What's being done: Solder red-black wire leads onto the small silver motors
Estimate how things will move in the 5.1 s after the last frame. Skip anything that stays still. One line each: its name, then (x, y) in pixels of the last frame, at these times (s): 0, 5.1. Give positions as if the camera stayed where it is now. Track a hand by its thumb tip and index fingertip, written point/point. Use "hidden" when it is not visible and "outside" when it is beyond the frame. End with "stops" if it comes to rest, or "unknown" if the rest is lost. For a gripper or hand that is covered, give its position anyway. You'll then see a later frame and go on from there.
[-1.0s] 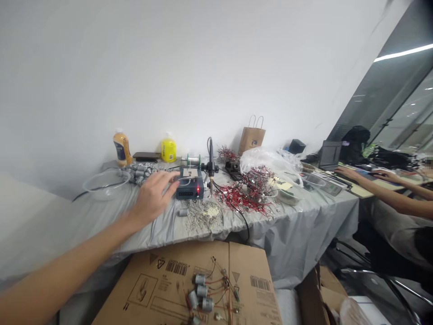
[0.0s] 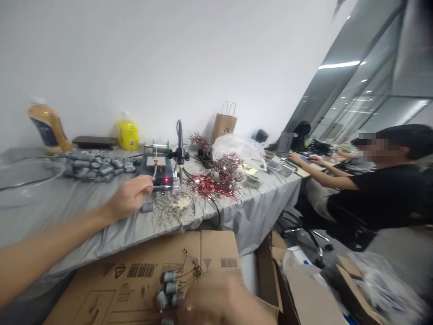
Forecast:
right hand: (192, 307)/(189, 287) (252, 171)/(255, 166)

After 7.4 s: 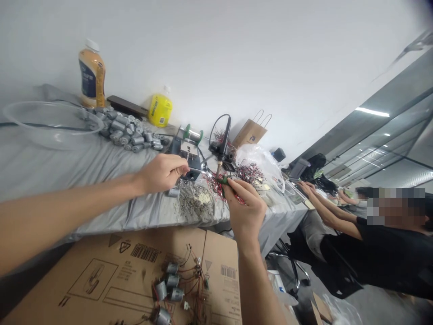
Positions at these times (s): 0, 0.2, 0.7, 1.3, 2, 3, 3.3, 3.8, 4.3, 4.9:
small green circuit board: (222, 180) (218, 182) (214, 187) (219, 188) (216, 178) (215, 183) (216, 178) (220, 181) (222, 175) (220, 173)
right hand: (227, 184)/(225, 180) (225, 187)/(219, 182) (221, 190)/(213, 185) (232, 193)/(216, 189) (223, 185)/(214, 180) (221, 186)/(212, 181) (222, 182)/(213, 178) (224, 184)/(215, 183) (228, 180)/(220, 175) (226, 176)/(216, 172)

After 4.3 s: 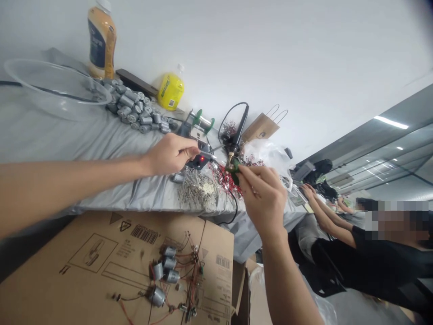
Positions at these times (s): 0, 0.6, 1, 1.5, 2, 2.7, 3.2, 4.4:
small green circuit board: (233, 167) (231, 165) (236, 179) (224, 181) (224, 180) (224, 182) (232, 180) (223, 185)
right hand: (240, 173)/(231, 167) (238, 168)/(227, 163) (238, 174)/(237, 174) (226, 177)/(226, 176) (226, 175)/(226, 174) (227, 174)/(223, 175) (235, 174)/(235, 175) (229, 180)/(225, 178)

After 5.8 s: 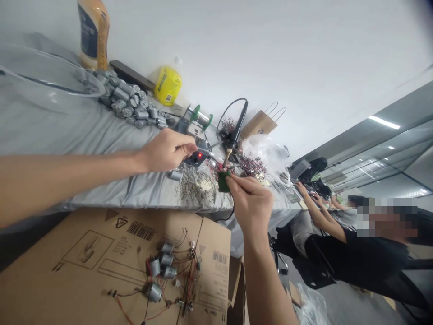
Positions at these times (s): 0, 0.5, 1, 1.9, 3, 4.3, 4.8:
small green circuit board: (224, 181) (227, 171) (218, 173) (217, 180) (244, 170) (221, 171) (219, 176)
right hand: (227, 177)/(222, 177) (230, 171)/(225, 170) (225, 173)/(218, 172) (223, 176)/(218, 175) (246, 168)/(253, 164) (225, 169)/(221, 168) (222, 172)/(221, 172)

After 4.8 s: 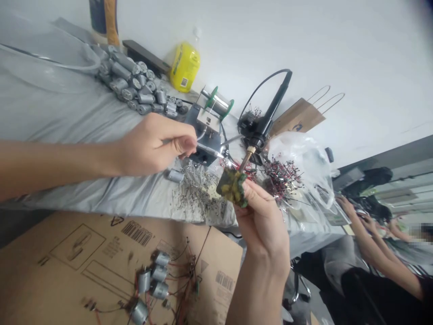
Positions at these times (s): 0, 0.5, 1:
small green circuit board: (232, 186) (237, 197) (237, 179)

